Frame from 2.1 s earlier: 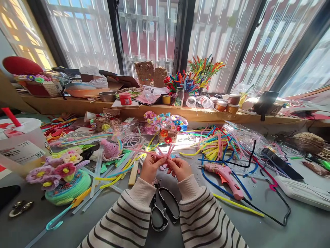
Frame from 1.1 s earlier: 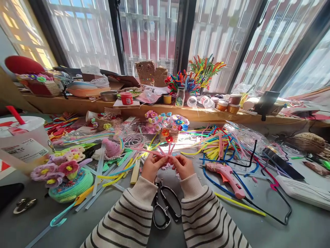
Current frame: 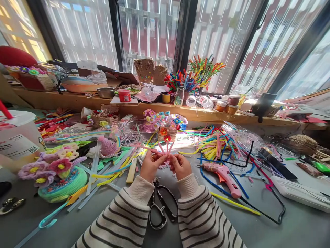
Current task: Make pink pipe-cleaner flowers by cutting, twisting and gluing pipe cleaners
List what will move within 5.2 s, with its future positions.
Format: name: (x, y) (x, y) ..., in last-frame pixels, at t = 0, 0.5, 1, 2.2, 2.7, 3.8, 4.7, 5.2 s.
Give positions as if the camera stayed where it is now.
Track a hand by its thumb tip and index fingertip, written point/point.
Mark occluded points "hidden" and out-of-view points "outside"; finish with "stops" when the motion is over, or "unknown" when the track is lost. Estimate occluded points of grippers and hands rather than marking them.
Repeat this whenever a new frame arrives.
left hand: (168, 156)/(160, 154) (167, 155)/(160, 154) (170, 159)/(162, 154) (171, 159)/(168, 158) (170, 159)/(169, 162) (165, 158)/(164, 160) (165, 158)/(165, 157) (168, 161)/(168, 158)

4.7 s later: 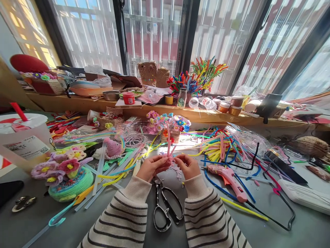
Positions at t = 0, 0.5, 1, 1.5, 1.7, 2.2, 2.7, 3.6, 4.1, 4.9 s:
right hand: (175, 158)/(174, 160) (174, 159)/(173, 160) (172, 162)/(172, 164) (174, 162)/(173, 163) (174, 160)/(174, 160) (174, 161)/(173, 160) (174, 161)/(173, 164) (179, 155)/(178, 154) (176, 158)/(177, 160) (176, 159)/(175, 160)

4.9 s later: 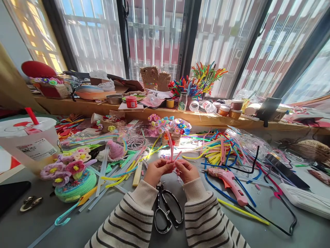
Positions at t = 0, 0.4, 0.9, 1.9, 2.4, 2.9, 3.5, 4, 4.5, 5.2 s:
pink pipe-cleaner bunch: (173, 161) (175, 161) (173, 163) (176, 160) (173, 165) (172, 168) (173, 162) (169, 159) (172, 159) (176, 159)
left hand: (174, 164)/(172, 164) (177, 166)/(177, 165) (177, 166)/(175, 168) (174, 163)/(173, 160) (174, 165)/(172, 163) (173, 168)/(173, 164) (172, 165)/(171, 162) (170, 164)/(167, 162) (171, 158)/(170, 157) (175, 161)/(172, 159)
right hand: (177, 161)/(176, 163) (179, 160)/(177, 163) (176, 162)/(176, 164) (182, 158)/(182, 157) (180, 161)/(178, 163) (179, 161)/(177, 164) (181, 160)/(178, 162) (186, 157)/(180, 161) (177, 164)/(176, 160) (184, 159)/(180, 162)

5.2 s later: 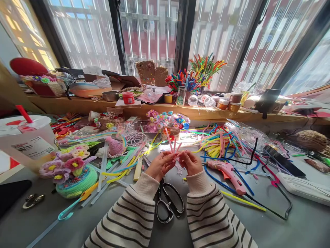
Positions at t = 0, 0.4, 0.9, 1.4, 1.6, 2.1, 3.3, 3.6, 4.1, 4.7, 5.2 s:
right hand: (183, 153)/(178, 156) (183, 151)/(181, 154) (178, 155)/(179, 153) (178, 156)/(176, 151) (179, 156)/(174, 152) (179, 156)/(177, 149) (177, 159)/(173, 160) (176, 159)/(173, 158) (176, 156)/(176, 158) (178, 155)/(176, 157) (180, 155)/(177, 153)

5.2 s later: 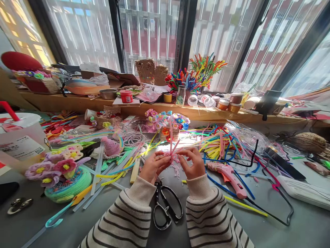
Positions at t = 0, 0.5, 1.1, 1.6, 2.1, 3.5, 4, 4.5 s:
left hand: (170, 157)/(163, 153) (172, 157)/(163, 154) (173, 161)/(171, 158) (171, 157)/(162, 154) stops
right hand: (179, 157)/(176, 154) (175, 158)/(176, 161) (177, 157)/(177, 161) (176, 158)/(173, 156) (175, 158)/(174, 160) stops

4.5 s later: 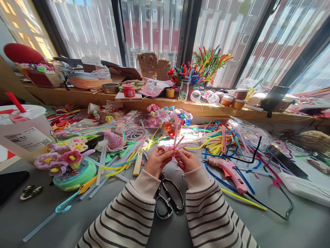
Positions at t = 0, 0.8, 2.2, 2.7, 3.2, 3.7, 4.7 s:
left hand: (173, 151)/(165, 150) (175, 152)/(171, 147) (167, 149)/(167, 149) (172, 152)/(173, 153) (174, 157)/(174, 154) (173, 154)/(172, 151) (172, 154)/(171, 150)
right hand: (177, 151)/(174, 154) (181, 149)/(180, 149) (177, 156)/(176, 149) (177, 154)/(177, 149) (184, 149)/(184, 148) (180, 150)/(181, 149) (177, 151)/(179, 148)

